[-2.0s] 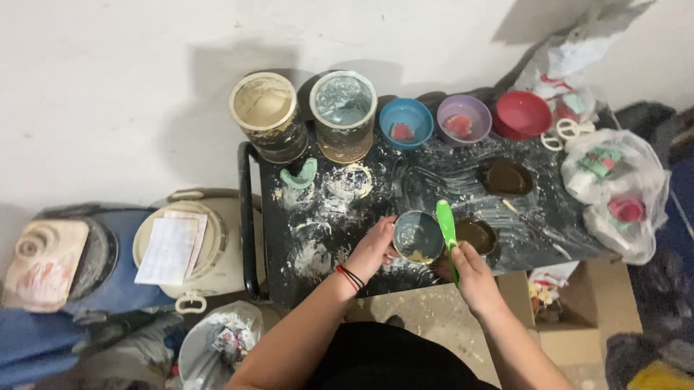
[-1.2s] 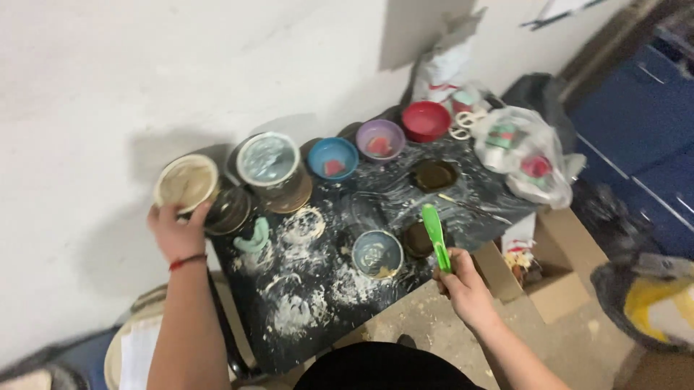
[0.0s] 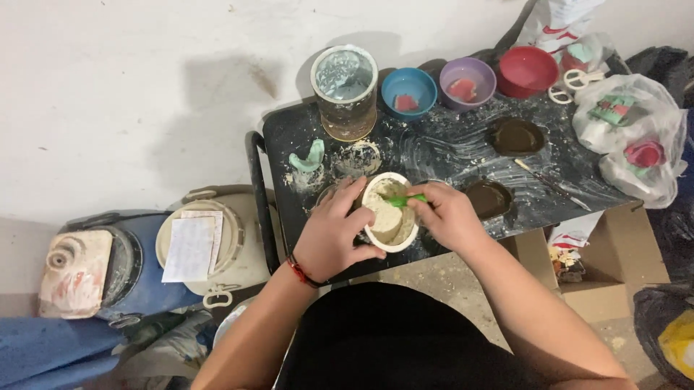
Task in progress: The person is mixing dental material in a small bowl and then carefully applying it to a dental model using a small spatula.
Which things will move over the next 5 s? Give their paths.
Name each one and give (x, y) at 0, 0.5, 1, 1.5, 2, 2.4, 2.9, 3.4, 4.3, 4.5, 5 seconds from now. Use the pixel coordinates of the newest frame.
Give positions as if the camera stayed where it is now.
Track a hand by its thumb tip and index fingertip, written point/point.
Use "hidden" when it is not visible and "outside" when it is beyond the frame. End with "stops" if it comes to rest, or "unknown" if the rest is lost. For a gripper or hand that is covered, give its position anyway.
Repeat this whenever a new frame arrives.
tall canister of beige powder: (375, 212) (383, 209) (383, 199) (382, 201) (386, 210) (385, 209) (380, 199) (384, 206) (387, 210) (384, 204) (382, 206)
green spatula: (401, 202) (416, 206) (461, 191) (465, 201) (405, 215) (415, 212) (473, 193) (442, 199) (426, 209) (459, 197) (460, 200)
left hand: (386, 257)/(366, 225) (395, 251)/(378, 223) (392, 242)/(374, 216) (389, 240)/(371, 213) (400, 250)/(380, 224) (397, 248)/(379, 224) (386, 239)/(369, 214) (389, 243)/(373, 220) (401, 250)/(384, 225) (395, 245)/(378, 217) (387, 243)/(370, 222)
right hand: (407, 203)/(404, 195) (439, 190)/(429, 195) (499, 177)/(489, 180) (482, 220)/(476, 209) (416, 207)/(411, 206) (434, 196)/(427, 201) (512, 185)/(502, 184) (462, 204)/(457, 192) (453, 196)/(445, 197) (493, 186)/(484, 185) (478, 202)/(480, 197)

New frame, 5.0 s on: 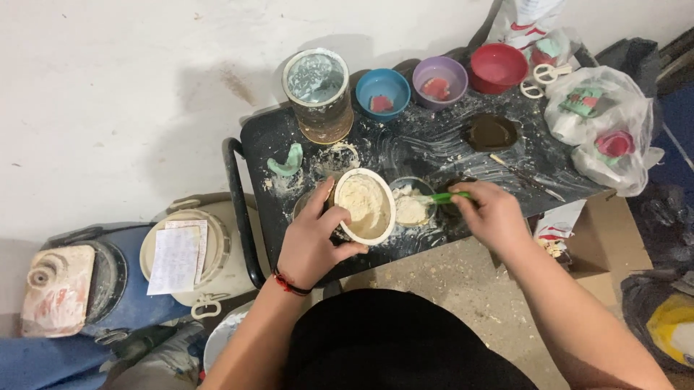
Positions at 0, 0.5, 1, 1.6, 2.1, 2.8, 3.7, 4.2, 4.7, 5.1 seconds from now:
tall canister of beige powder: (355, 207) (352, 208) (354, 209) (359, 212) (343, 203) (234, 115) (242, 107) stops
green spatula: (438, 198) (431, 201) (446, 184) (398, 203) (438, 195) (441, 210) (421, 230) stops
purple bowl with denture: (439, 82) (439, 82) (439, 82) (439, 82) (439, 82) (439, 82) (439, 84) (471, 150) (457, 184) (457, 184)
left hand: (362, 244)/(344, 224) (361, 246)/(342, 224) (362, 246)/(344, 225) (373, 251)/(354, 229) (349, 240)/(327, 219) (247, 148)/(215, 137) (291, 157)/(254, 141) (393, 200)/(383, 186) (376, 216)/(373, 201) (380, 231)/(377, 215)
right hand: (452, 199)/(454, 195) (444, 202)/(442, 197) (460, 189)/(458, 186) (421, 192)/(417, 194) (456, 196)/(454, 189) (465, 194)/(456, 193) (441, 115)/(450, 112) (481, 186)/(497, 175) (465, 219)/(483, 211) (467, 218)/(484, 212)

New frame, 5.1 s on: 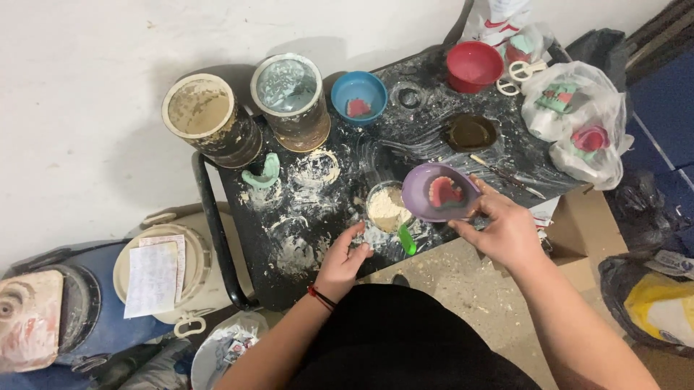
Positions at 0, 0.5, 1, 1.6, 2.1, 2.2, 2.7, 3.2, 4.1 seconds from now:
green spatula: (404, 236) (404, 236) (404, 236) (404, 236) (404, 236) (404, 236) (425, 202) (410, 214) (411, 206)
purple bowl with denture: (440, 193) (440, 192) (438, 190) (427, 111) (417, 83) stops
left hand: (366, 242)/(362, 224) (368, 247)/(364, 228) (369, 248)/(363, 230) (351, 249)/(352, 234) (337, 254)/(337, 243) (347, 248)/(346, 237) (399, 240)/(375, 177) (400, 236)/(383, 182) (399, 228)/(386, 186)
right hand: (453, 225)/(469, 218) (455, 223)/(470, 218) (454, 221)/(468, 217) (435, 142)/(448, 142) (432, 119)/(434, 105) (446, 150)/(439, 115) (411, 207)/(409, 196) (397, 220)/(396, 216) (393, 216)/(393, 212)

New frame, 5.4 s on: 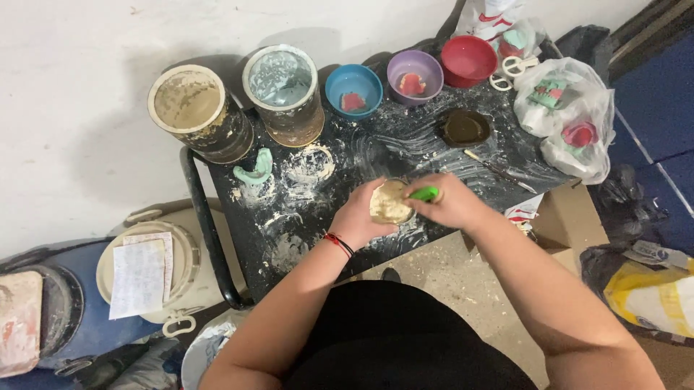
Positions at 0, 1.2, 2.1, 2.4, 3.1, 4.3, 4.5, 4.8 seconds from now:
green spatula: (421, 195) (421, 216) stops
purple bowl with denture: (414, 77) (414, 77) (441, 153) (438, 180) (434, 187) (430, 121) (419, 83) (415, 77)
left hand: (398, 230)/(382, 181) (400, 241)/(380, 178) (365, 259)/(359, 234) (375, 261)/(367, 238) (372, 267)/(367, 243) (366, 265)/(363, 242) (354, 267)/(347, 246) (345, 267)/(340, 246)
right hand: (405, 209)/(400, 202) (439, 175)/(412, 163) (452, 187)/(467, 179) (450, 212)/(464, 200) (449, 215)/(462, 204) (438, 147)/(450, 148) (418, 108)/(435, 112) (417, 104)/(438, 100)

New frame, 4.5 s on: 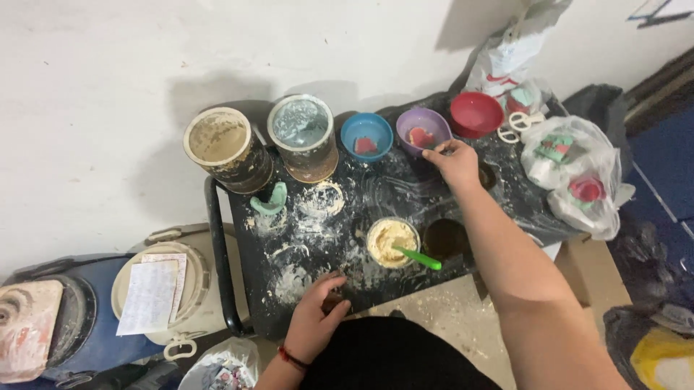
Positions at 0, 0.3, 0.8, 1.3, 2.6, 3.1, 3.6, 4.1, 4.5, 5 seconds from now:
green spatula: (418, 257) (418, 257) (419, 257) (411, 251) (425, 250) (426, 255) (422, 229) (393, 229) (362, 230) (375, 255)
small gray mixing bowl: (393, 243) (393, 243) (394, 243) (395, 243) (394, 242) (397, 242) (391, 238) (392, 258) (371, 249) (367, 231)
left hand: (349, 301)/(346, 280) (341, 300)/(339, 279) (402, 284)/(382, 218) (404, 274)/(384, 219) (399, 272)/(384, 220) (401, 274)/(387, 222) (389, 271)/(370, 218) (372, 219)/(388, 232) (362, 234)/(376, 219) (348, 216)/(356, 202)
right hand: (423, 153)/(439, 157) (422, 149)/(442, 147) (411, 261)/(404, 251) (400, 258)/(393, 254) (411, 255)/(406, 249) (412, 258)/(408, 253) (429, 217)/(433, 216) (386, 234)/(389, 237) (381, 218)/(388, 224) (397, 265)/(400, 267)

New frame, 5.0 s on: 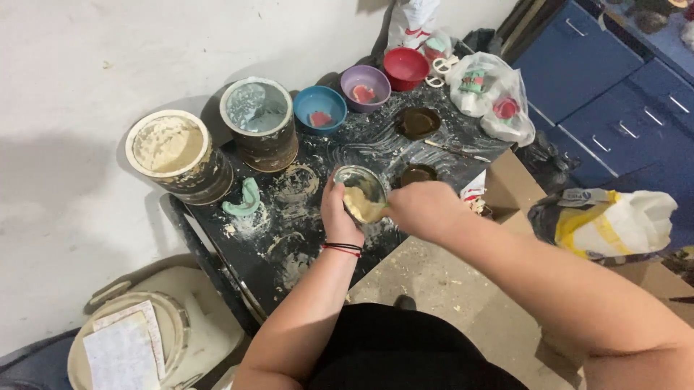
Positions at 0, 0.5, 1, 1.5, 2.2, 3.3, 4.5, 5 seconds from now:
green spatula: (383, 208) (423, 204) (463, 200) (454, 164) hidden (437, 165) (435, 149) (425, 149)
small gray mixing bowl: (359, 195) (399, 193) (423, 199) (417, 183) (396, 172) (403, 168) (406, 160) (413, 163)
left hand: (343, 184)/(340, 171) (379, 185)/(375, 173) (401, 190)/(406, 185) (393, 173)/(401, 171) (373, 159)/(380, 160) (380, 150)/(387, 146) (393, 147)/(383, 154) (389, 148)/(388, 141)
right hand: (404, 210)/(406, 212) (436, 194)/(443, 199) (490, 192)/(497, 199) (468, 165)/(476, 170) (433, 164)/(438, 174) (455, 160)/(464, 174) (448, 151)/(453, 151) (440, 146)/(436, 144)

